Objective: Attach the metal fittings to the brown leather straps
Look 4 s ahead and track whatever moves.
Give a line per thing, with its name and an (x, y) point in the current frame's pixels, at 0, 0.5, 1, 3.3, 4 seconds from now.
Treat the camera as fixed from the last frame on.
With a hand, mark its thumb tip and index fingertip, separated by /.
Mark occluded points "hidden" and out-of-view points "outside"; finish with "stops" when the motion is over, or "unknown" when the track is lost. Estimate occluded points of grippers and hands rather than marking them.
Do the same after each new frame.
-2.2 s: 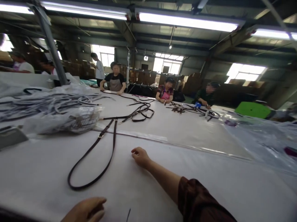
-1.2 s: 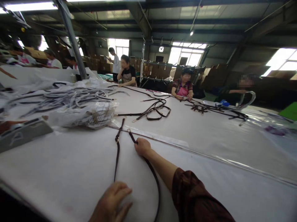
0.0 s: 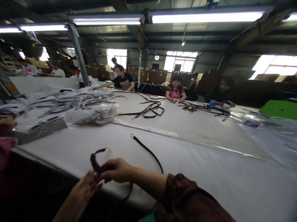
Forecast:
brown leather strap with metal fittings: (131, 187) hidden hidden hidden (159, 167)
long translucent plastic sleeve: (146, 128) (145, 128) (151, 132) (148, 166) (160, 189)
right hand: (101, 179)/(99, 173) (157, 132)/(157, 130) (146, 140)/(147, 140) (80, 199)/(86, 187) (95, 205)/(102, 207)

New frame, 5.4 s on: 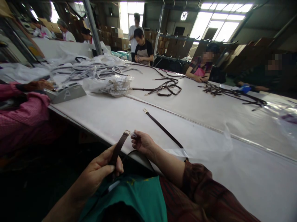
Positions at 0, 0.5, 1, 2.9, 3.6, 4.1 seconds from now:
brown leather strap with metal fittings: (137, 152) (137, 152) (139, 152) (174, 143) stops
long translucent plastic sleeve: (186, 152) (177, 156) (177, 156) (127, 137) (126, 136) (128, 139)
left hand: (116, 165)/(121, 143) (117, 167)/(124, 145) (118, 168)/(125, 146) (121, 149)/(119, 152) (117, 151)/(114, 161) (116, 150)/(122, 145)
right hand: (135, 131)/(133, 134) (135, 130)/(133, 133) (135, 128)/(133, 132) (117, 144)/(122, 152) (120, 137)/(122, 148) (120, 141)/(121, 153)

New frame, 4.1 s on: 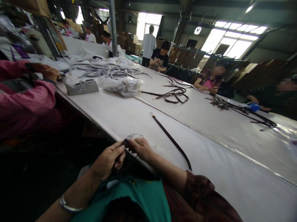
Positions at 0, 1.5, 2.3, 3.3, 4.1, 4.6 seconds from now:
brown leather strap with metal fittings: (180, 149) (168, 139) outside (126, 148) (121, 151) (116, 156)
long translucent plastic sleeve: (137, 138) (105, 133) outside (105, 186) (94, 192) (80, 199)
left hand: (126, 146)/(130, 143) (100, 159)/(106, 146) unknown
right hand: (129, 139)/(128, 150) (107, 140)/(107, 143) outside (79, 160)/(80, 163) (73, 165)/(75, 168) (71, 164)/(75, 169)

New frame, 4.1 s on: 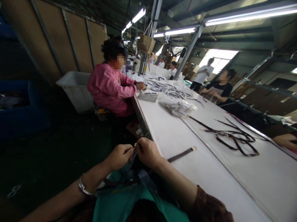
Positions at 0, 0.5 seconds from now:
long translucent plastic sleeve: (143, 176) (136, 173)

